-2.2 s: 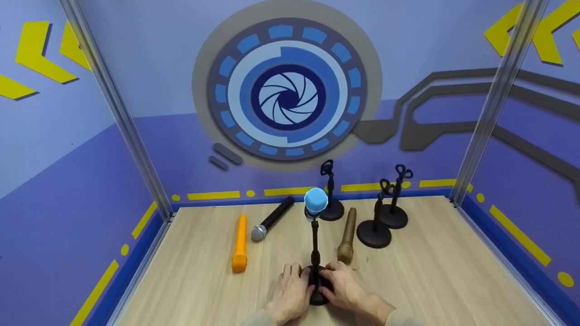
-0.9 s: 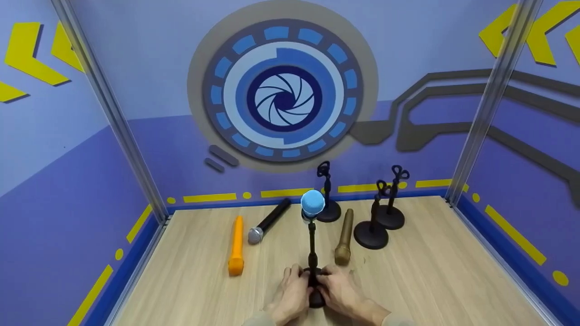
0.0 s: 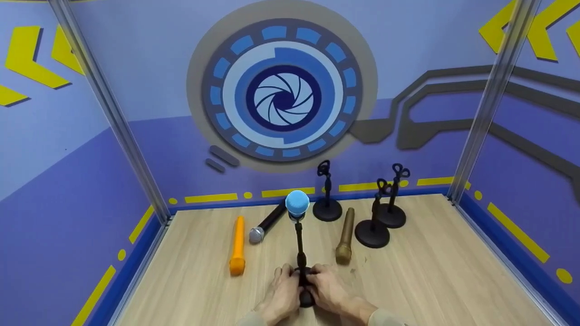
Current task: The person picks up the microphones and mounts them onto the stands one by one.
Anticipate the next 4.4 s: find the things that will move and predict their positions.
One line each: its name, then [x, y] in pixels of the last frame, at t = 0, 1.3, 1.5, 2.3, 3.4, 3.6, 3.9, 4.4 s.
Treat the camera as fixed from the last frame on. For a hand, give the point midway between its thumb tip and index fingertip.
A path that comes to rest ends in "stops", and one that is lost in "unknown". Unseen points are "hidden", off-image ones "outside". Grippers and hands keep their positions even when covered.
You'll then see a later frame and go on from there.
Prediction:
black microphone stand: [302, 259] [280, 256] [278, 254] [271, 251] stops
blue microphone: [297, 205] [273, 202] [269, 202] [262, 199] stops
left hand: [305, 283] [286, 280] [283, 279] [276, 275] [275, 273] [274, 273] [273, 272] [268, 267]
right hand: [310, 287] [291, 282] [288, 280] [282, 277] [282, 276] [282, 279] [290, 276] [308, 261]

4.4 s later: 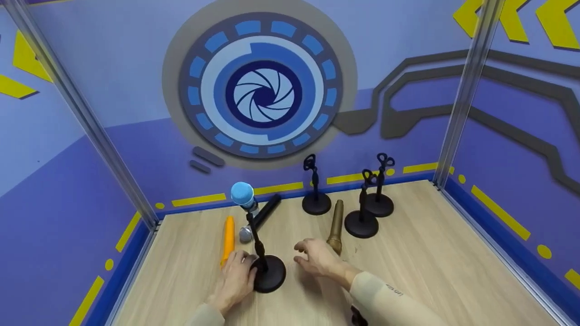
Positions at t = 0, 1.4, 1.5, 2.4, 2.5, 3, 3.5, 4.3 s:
left hand: [259, 265] [224, 252] [223, 252] [231, 255] [231, 257] [233, 261] [233, 263] [232, 266]
right hand: [298, 256] [363, 219] [364, 217] [369, 205] stops

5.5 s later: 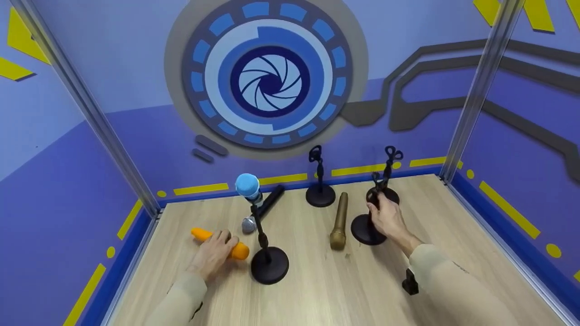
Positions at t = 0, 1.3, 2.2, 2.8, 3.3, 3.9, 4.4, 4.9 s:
orange microphone: [220, 244] [222, 250] [254, 257] [276, 253] [291, 243] [296, 217] [308, 208] [323, 217]
black microphone stand: [372, 211] [366, 229] [349, 243] [336, 249] [329, 256] [326, 258] [323, 259] [321, 257]
left hand: [235, 249] [240, 252] [266, 260] [286, 258] [301, 249] [306, 220] [319, 211] [330, 217]
right hand: [375, 204] [366, 221] [348, 234] [335, 246] [329, 252] [325, 253] [322, 254] [320, 253]

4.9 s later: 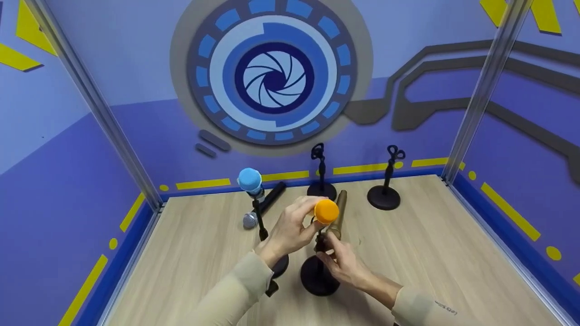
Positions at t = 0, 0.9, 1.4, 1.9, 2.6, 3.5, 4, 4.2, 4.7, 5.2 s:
left hand: [331, 214] [331, 221] [331, 222] [329, 221] [328, 223] [325, 225] [317, 231] [317, 239] [323, 248] [326, 252]
right hand: [320, 249] [320, 249] [320, 249] [320, 250] [318, 250] [319, 252] [324, 256] [324, 262] [322, 271] [321, 278]

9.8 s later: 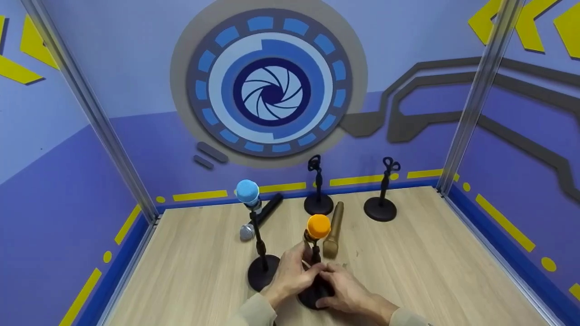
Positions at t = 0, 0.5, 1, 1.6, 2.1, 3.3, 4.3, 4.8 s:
orange microphone: [317, 228] [317, 228] [317, 228] [316, 228] [316, 227] [317, 227] [315, 212] [316, 211]
left hand: [323, 263] [323, 263] [323, 263] [322, 263] [321, 258] [325, 252] [326, 240] [325, 243]
right hand: [316, 289] [315, 288] [316, 289] [317, 289] [316, 285] [317, 264] stops

